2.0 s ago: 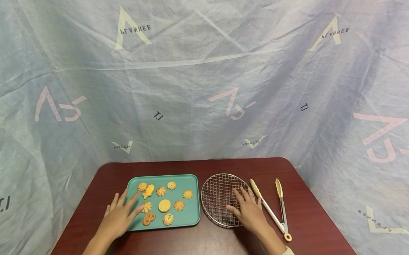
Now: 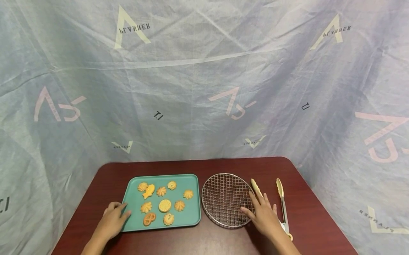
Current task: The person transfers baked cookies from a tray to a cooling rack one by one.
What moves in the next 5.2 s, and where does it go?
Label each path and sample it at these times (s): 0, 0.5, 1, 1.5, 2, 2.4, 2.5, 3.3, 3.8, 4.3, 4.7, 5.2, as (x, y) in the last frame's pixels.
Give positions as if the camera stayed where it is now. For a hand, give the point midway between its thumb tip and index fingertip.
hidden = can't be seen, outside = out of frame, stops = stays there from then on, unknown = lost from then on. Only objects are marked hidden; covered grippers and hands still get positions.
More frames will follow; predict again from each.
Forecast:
right hand: (246, 200) (252, 201) (259, 203) (265, 204) (272, 204) (276, 204) (277, 205) (276, 209) (278, 205) (278, 204) (278, 201) (275, 203)

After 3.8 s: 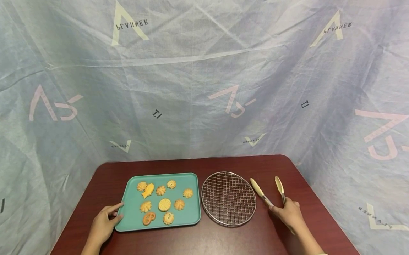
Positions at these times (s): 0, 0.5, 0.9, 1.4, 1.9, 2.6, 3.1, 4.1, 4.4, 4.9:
metal tongs with yellow tips: (272, 207) (272, 206) (272, 204) (271, 204) (269, 202) (263, 202) (258, 203) (249, 205) (246, 206) (239, 208)
right hand: (278, 204) (278, 202) (277, 200) (275, 201) (272, 199) (269, 197) (265, 197) (255, 198) (252, 199) (245, 200)

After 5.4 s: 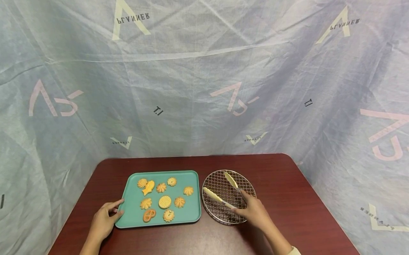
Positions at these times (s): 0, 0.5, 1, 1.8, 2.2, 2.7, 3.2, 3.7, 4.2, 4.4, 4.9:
metal tongs with yellow tips: (232, 208) (224, 209) (219, 208) (212, 207) (212, 206) (210, 205) (209, 203) (209, 203) (213, 201) (215, 201) (221, 201)
golden flower-shaped cookie: (189, 191) (189, 191) (189, 191) (189, 191) (189, 191) (189, 191) (188, 190) (188, 189) (192, 187) (193, 186) (200, 183)
right hand: (237, 199) (228, 200) (222, 200) (214, 198) (212, 198) (210, 198) (208, 198) (208, 198) (212, 197) (214, 197) (221, 195)

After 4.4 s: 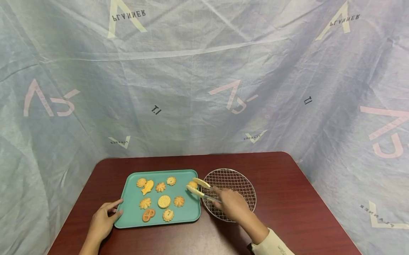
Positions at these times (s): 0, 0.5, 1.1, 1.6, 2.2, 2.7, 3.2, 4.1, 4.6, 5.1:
metal tongs with yellow tips: (214, 200) (220, 200) (228, 201) (233, 201) (235, 203) (235, 203) (234, 203) (228, 205) (224, 207) (220, 208)
golden flower-shaped cookie: (192, 186) (199, 183) (208, 182) (213, 183) stops
right hand: (213, 196) (220, 195) (228, 195) (233, 196) (236, 197) (237, 197) (235, 197) (230, 198) (227, 200) (222, 201)

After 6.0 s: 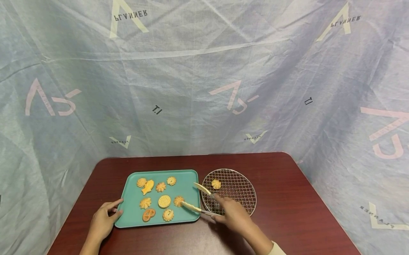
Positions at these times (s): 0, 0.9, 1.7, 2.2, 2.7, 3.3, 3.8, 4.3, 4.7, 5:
metal tongs with yellow tips: (211, 214) (205, 217) (204, 216) (204, 215) (204, 214) (209, 214) (214, 212) (221, 210) (224, 209) (228, 210)
orange-brown swirl cookie: (179, 202) (179, 202) (179, 199) (180, 198) (180, 198) (184, 195) (189, 193) (198, 190) (202, 189) (205, 190)
right hand: (213, 206) (206, 210) (203, 211) (203, 210) (204, 210) (209, 209) (214, 208) (222, 205) (227, 205) (230, 206)

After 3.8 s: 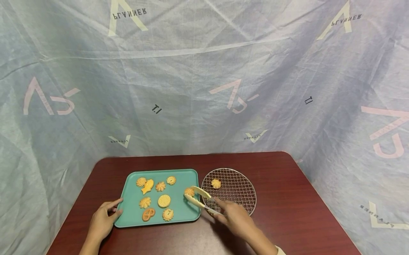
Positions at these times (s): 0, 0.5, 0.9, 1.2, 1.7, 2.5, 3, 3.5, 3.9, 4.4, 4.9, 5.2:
metal tongs with yellow tips: (213, 212) (220, 209) (224, 209) (228, 210) (232, 213) (236, 217) (236, 217) (235, 217) (233, 217) (229, 217) (221, 217) (216, 217)
orange-brown swirl cookie: (189, 193) (197, 189) (202, 189) (205, 189) (210, 193) (214, 196) stops
right hand: (214, 207) (222, 205) (227, 205) (229, 206) (234, 208) (238, 213) (239, 213) (237, 212) (235, 212) (230, 211) (223, 211) (218, 211)

